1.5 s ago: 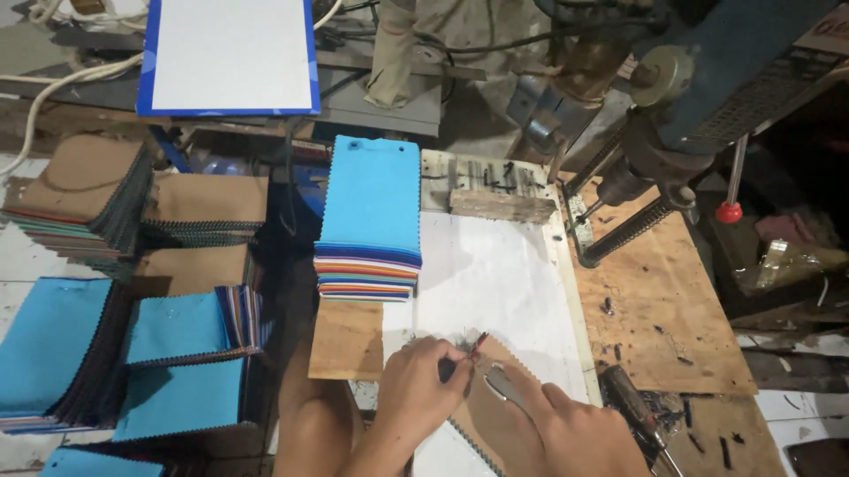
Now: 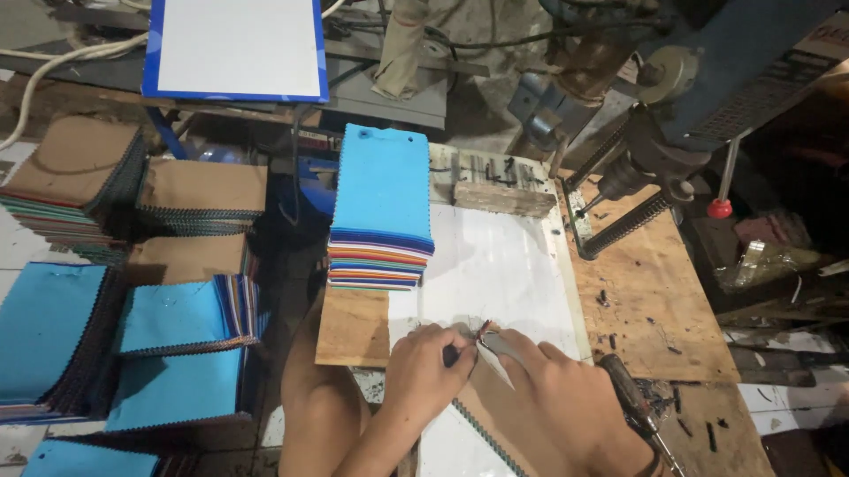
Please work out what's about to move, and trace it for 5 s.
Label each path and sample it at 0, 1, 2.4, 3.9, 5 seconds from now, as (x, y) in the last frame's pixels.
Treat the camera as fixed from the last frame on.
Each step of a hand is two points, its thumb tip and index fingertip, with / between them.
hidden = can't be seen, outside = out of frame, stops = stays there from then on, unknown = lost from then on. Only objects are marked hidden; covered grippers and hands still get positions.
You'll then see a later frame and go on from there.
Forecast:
grey plier stapler: (511, 351) (539, 361) (512, 368) (546, 391) (493, 380)
brown-topped fabric swatch bundle: (501, 408) (516, 416) (503, 415) (520, 410) (504, 399)
left hand: (470, 349)/(464, 356) (485, 351)/(498, 346) (476, 346)/(492, 342) (474, 352)/(470, 345) (452, 365)/(454, 363)
right hand: (504, 365)/(500, 335) (534, 377)/(532, 344) (520, 378)/(496, 355) (542, 410)/(535, 367) (488, 397)/(477, 354)

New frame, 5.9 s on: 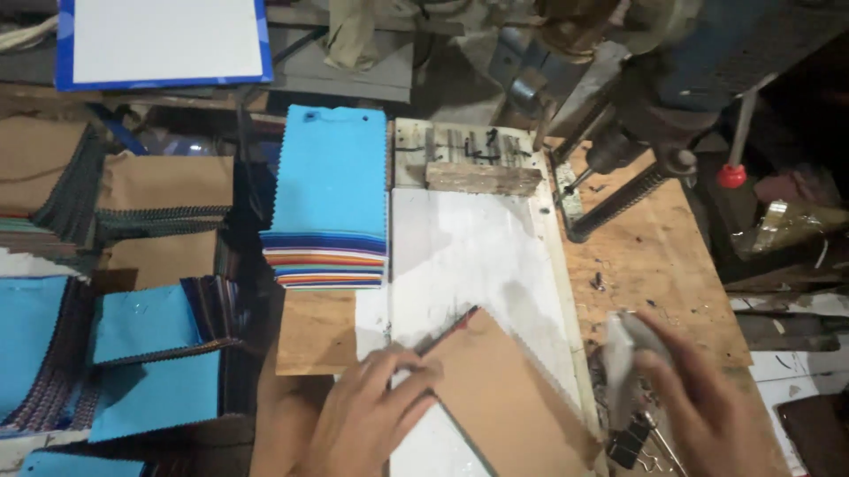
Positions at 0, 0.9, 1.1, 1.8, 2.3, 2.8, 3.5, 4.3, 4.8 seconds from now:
grey plier stapler: (630, 364) (706, 440) stops
brown-topped fabric swatch bundle: (504, 401) (633, 456) (635, 475) outside outside (609, 457) (515, 433) hidden hidden
left hand: (431, 393)/(433, 375) (452, 473)/(457, 438) (450, 467)/(455, 442) (466, 333)/(431, 320) (475, 305)/(442, 265) (458, 465)/(461, 441) (461, 467)/(460, 454) outside/(318, 465) (135, 424)/(107, 424)
right hand: (649, 355)/(637, 312) (510, 471)/(529, 437) (540, 470)/(536, 438) outside/(533, 452) outside/(530, 449) outside/(529, 458) (533, 454)/(526, 453) unknown

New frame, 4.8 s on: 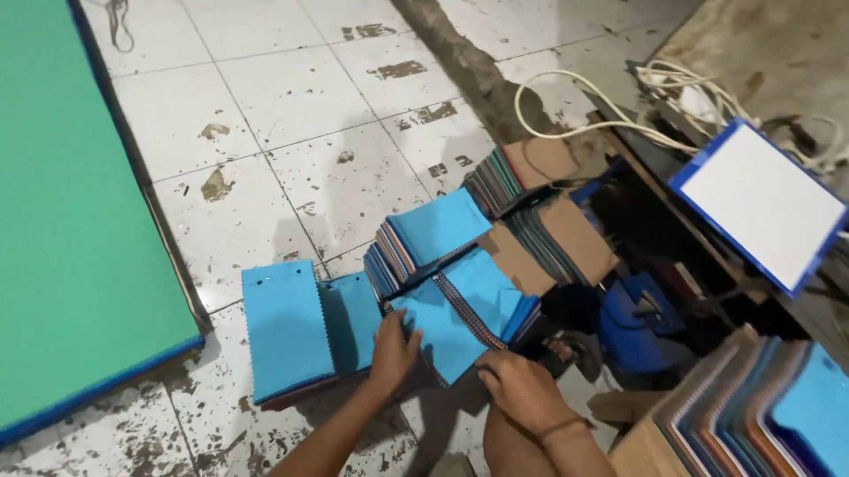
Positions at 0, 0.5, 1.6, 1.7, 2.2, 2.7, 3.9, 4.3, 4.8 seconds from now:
blue-topped fabric swatch bundle: (442, 331) (441, 315) outside outside outside outside outside outside outside
left hand: (420, 330)/(408, 310) (424, 318)/(417, 307) outside/(540, 449) outside outside outside outside outside outside
right hand: (481, 376)/(475, 367) (458, 325)/(452, 308) outside outside outside outside outside outside outside

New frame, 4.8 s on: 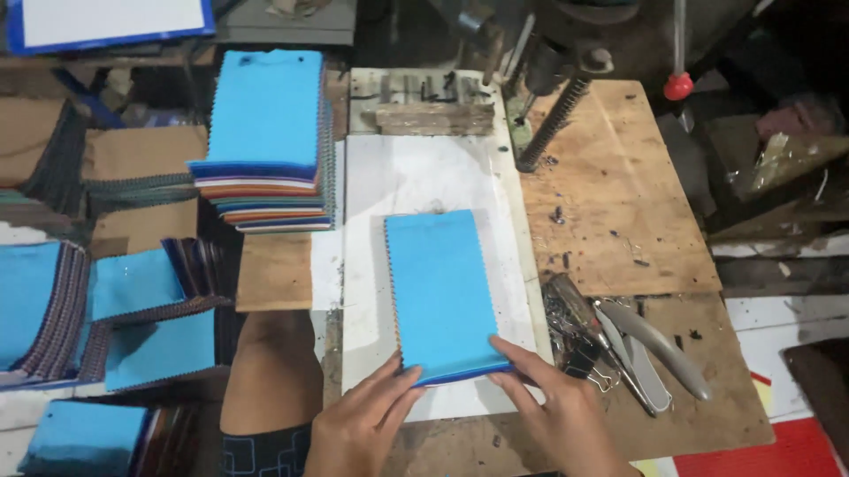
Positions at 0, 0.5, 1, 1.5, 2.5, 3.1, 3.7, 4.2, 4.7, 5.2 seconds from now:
left hand: (418, 399)/(418, 366) (432, 393)/(424, 359) (434, 398)/(429, 359) (430, 382)/(425, 344) (447, 439)/(427, 387) (408, 406)/(396, 407) (414, 410)/(410, 371) (422, 407)/(380, 335) (405, 258)/(365, 231) (411, 267)/(376, 238)
right hand: (498, 383)/(498, 337) (515, 395)/(504, 351) (510, 392)/(507, 378) (514, 390)/(493, 372) (456, 375)/(447, 356) (473, 388)/(453, 359) (484, 398)/(476, 362) (506, 382)/(493, 339) (529, 232)/(496, 203) (469, 260)/(484, 215)

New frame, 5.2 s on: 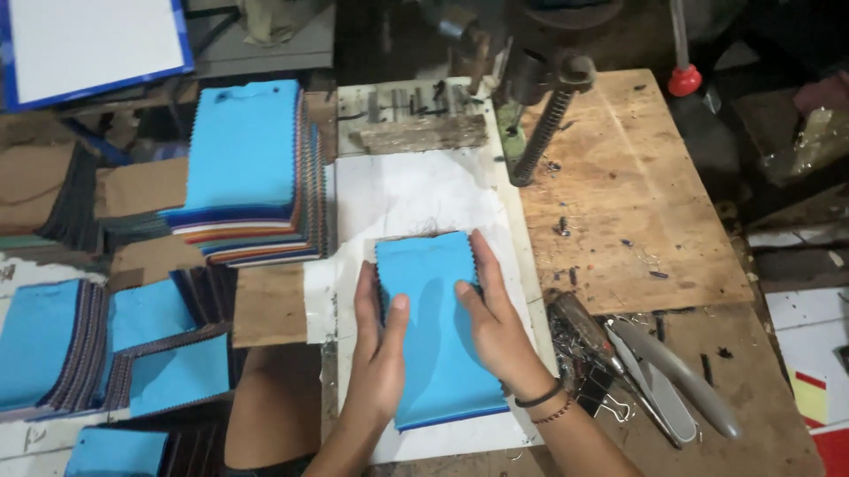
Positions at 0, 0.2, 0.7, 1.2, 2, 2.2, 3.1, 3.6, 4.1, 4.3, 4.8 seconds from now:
left hand: (396, 300)/(365, 267) (372, 322)/(352, 280) (393, 462)/(394, 455) (428, 476)/(364, 375) (346, 309)/(327, 270) (321, 293)/(338, 259) (416, 472)/(412, 448) (395, 431)/(395, 425) (409, 438)/(403, 428) (408, 435)/(398, 425) (405, 416)/(401, 408)
right hand: (462, 285)/(477, 235) (469, 297)/(477, 244) (444, 430)/(435, 396) (490, 394)/(508, 337) (506, 283)/(498, 246) (473, 264)/(473, 234) (447, 420)/(444, 398) (465, 393)/(464, 371) (457, 402)/(456, 385) (454, 410)/(451, 391) (454, 432)/(454, 395)

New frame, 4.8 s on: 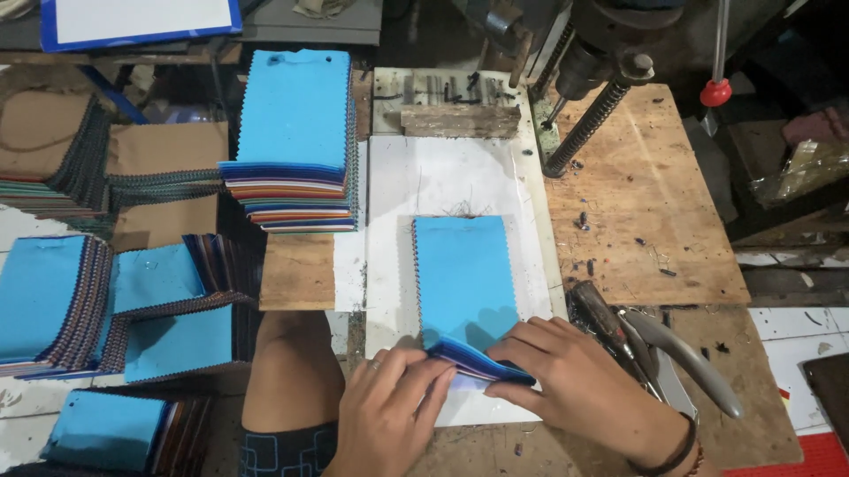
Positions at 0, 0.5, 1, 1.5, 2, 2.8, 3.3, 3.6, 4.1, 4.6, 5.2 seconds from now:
black binder clip: (608, 374) (608, 374) (608, 374) (608, 374) (608, 374) (608, 374) (471, 430) (467, 439) (440, 424) (444, 412) (494, 372)
left hand: (449, 374)/(444, 367) (460, 389)/(451, 381) (430, 400)/(424, 370) (422, 396)/(424, 382) (424, 387)/(428, 377) (456, 394)/(446, 399) (458, 436)/(428, 393) (451, 414)/(432, 395) (446, 374)/(426, 402) (447, 371)/(422, 403) (454, 372)/(429, 400)
right hand: (489, 394)/(489, 361) (483, 290)/(480, 282) (463, 389)/(465, 363) (460, 377)/(466, 363) (471, 369)/(477, 346) (631, 399)/(647, 421) (489, 460)/(500, 456) (480, 437)/(468, 449) (466, 442)/(444, 444) (461, 433)/(449, 454) (502, 398)/(476, 438)

